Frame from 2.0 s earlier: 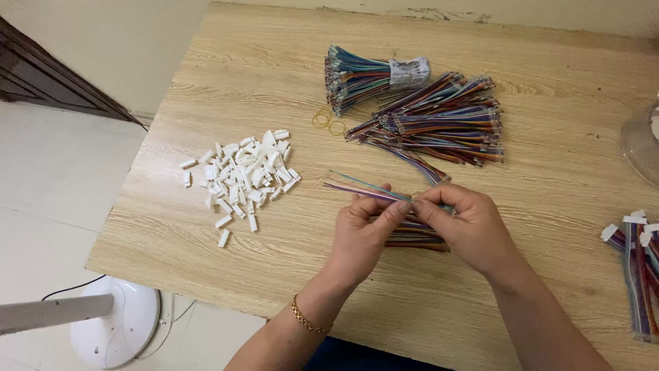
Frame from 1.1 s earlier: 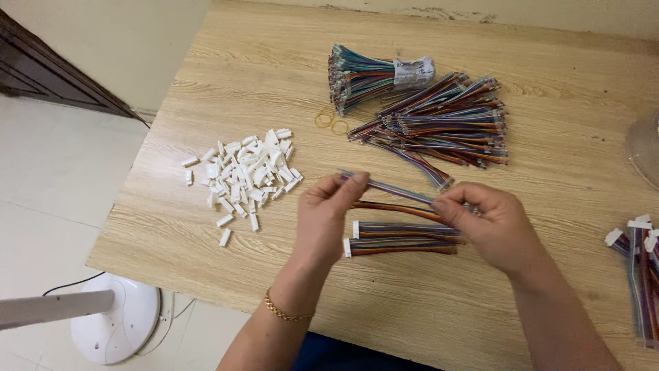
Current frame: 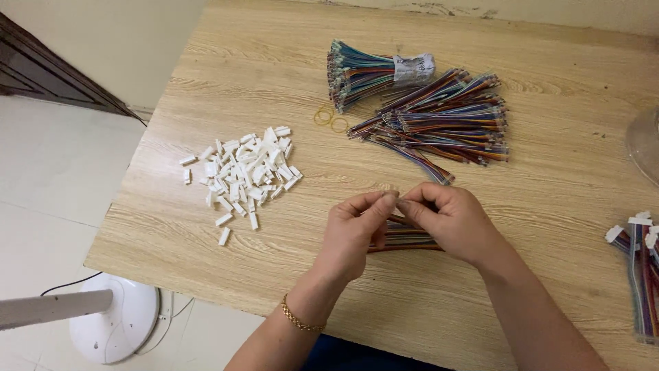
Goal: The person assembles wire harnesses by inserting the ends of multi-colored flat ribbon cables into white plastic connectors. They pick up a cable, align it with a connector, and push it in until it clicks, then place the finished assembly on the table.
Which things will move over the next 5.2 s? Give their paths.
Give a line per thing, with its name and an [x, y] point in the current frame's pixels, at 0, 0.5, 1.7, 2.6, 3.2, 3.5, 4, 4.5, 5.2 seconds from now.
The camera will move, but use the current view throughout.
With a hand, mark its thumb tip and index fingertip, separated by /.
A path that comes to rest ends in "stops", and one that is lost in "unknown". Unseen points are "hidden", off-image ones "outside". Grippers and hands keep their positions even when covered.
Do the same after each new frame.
multicolored ribbon cable with white connector: [417, 209] [422, 213] [427, 214] [410, 216] [404, 214] [404, 214] [405, 213] [407, 212] [434, 216]
left hand: [387, 197]/[396, 200] [386, 198]/[391, 203] [364, 203]/[359, 194] [375, 201]/[382, 205] [373, 202]/[382, 205] [373, 202]/[382, 206] [375, 201]/[383, 206] [375, 202]/[383, 208] [383, 205]/[391, 205]
right hand: [404, 205]/[402, 210] [408, 209]/[405, 215] [416, 198]/[410, 201] [402, 211]/[402, 215] stops

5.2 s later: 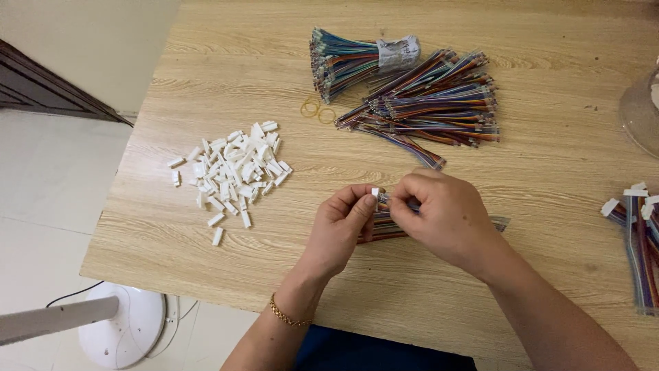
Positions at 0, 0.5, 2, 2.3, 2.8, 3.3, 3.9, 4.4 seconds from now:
multicolored ribbon cable with white connector: [414, 207] [416, 207] [378, 211] [375, 208] [395, 209] stops
left hand: [373, 196]/[381, 196] [377, 198]/[384, 198] [361, 208]/[369, 206] [356, 207]/[362, 206] [349, 207]/[344, 199] [221, 208]/[219, 186] [153, 309]/[149, 278] [198, 215]/[196, 205]
right hand: [391, 205]/[401, 203] [394, 205]/[403, 203] [377, 208]/[383, 212] [377, 202]/[378, 200] [433, 167]/[448, 157] [448, 160]/[460, 156] [575, 126]/[570, 111] [614, 111]/[608, 101]

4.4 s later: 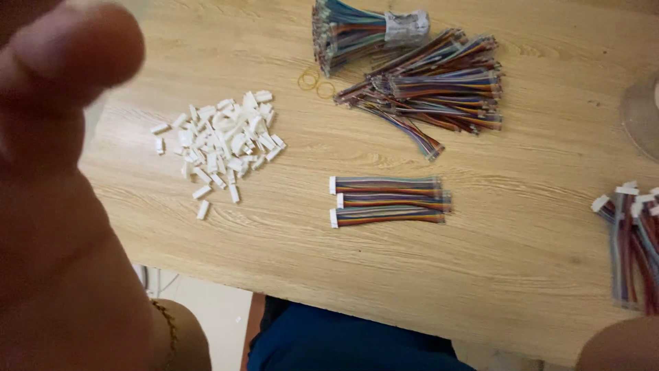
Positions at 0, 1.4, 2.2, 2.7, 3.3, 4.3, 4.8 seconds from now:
right hand: [587, 104]/[582, 94] [517, 148]/[516, 135] [407, 156]/[425, 146] [462, 89]/[474, 80] [449, 94]/[473, 79] [453, 86]/[462, 80] [456, 85]/[461, 82]

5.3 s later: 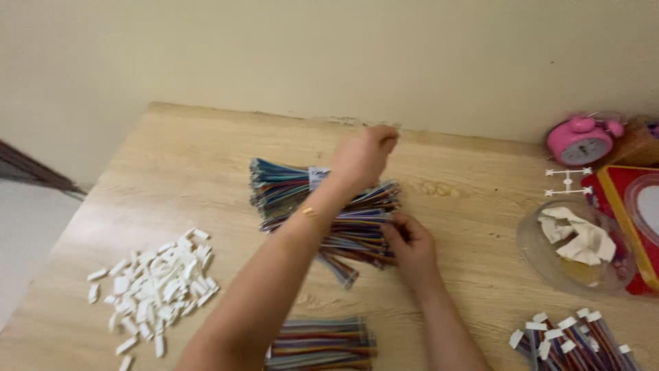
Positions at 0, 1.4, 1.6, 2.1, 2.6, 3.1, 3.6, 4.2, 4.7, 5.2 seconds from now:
multicolored ribbon cable: [355, 220] [261, 308] [264, 304] [288, 283] [298, 273] [293, 287] [293, 307] [288, 301] [299, 299] [302, 303]
left hand: [391, 142]/[392, 135] [278, 314]/[293, 316] [267, 305]/[281, 309] [248, 280]/[264, 286] [237, 265]/[253, 269] [266, 286]/[273, 294] [263, 286]/[271, 294] [265, 288]/[275, 292] [253, 286]/[279, 285] [255, 288]/[277, 289]
right hand: [386, 226]/[387, 221] [328, 319]/[326, 315] [333, 318]/[330, 316] [353, 296]/[351, 295] [361, 283]/[359, 284] [287, 287]/[290, 278] [289, 277]/[303, 261] [284, 288]/[282, 286] [284, 295]/[286, 295] [280, 301]/[283, 300]

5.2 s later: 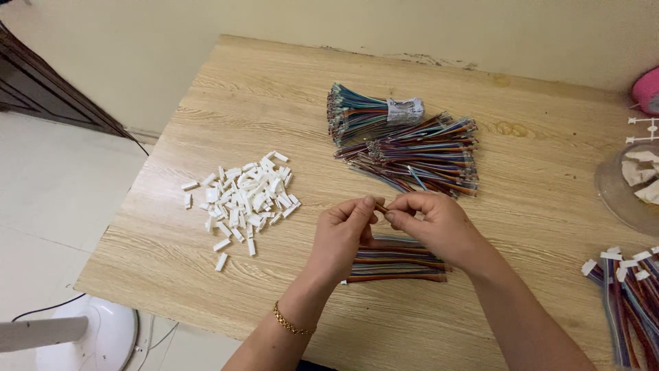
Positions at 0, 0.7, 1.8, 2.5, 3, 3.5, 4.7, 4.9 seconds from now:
multicolored ribbon cable: [412, 215] [417, 215] [419, 214] [428, 209] [431, 210] [427, 215] [434, 220] [437, 221]
left hand: [369, 200]/[384, 205] [374, 201]/[383, 209] [376, 201]/[386, 205] [338, 174]/[336, 172] [284, 163]/[285, 160] [366, 193]/[373, 193] [372, 204]/[378, 200] [374, 207]/[379, 202]
right hand: [390, 214]/[388, 216] [393, 214]/[392, 216] [395, 212]/[396, 215] [402, 206]/[400, 211] [406, 210]/[403, 215] [400, 211]/[399, 216] [398, 221]/[402, 219] [399, 222]/[404, 221]

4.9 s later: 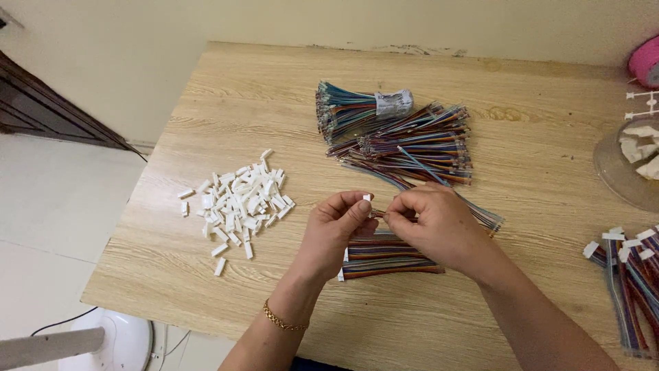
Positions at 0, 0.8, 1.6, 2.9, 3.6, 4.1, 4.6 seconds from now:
multicolored ribbon cable: [427, 214] [430, 214] [431, 215] [443, 214] [440, 217] [391, 199] [389, 201]
white plastic connector: [368, 203] [370, 204] [370, 205] [373, 205] [378, 211] [338, 195] hidden
left hand: [364, 204]/[369, 199] [365, 202]/[373, 199] [363, 203]/[371, 197] [372, 209]/[375, 201] [375, 213]/[378, 207] [335, 197]/[338, 190] [342, 199]/[342, 191]
right hand: [389, 218]/[395, 217] [392, 216]/[396, 218] [390, 219]/[395, 220] [392, 219]/[397, 219] [388, 225]/[395, 224] [424, 191]/[425, 179] [427, 201]/[423, 208]

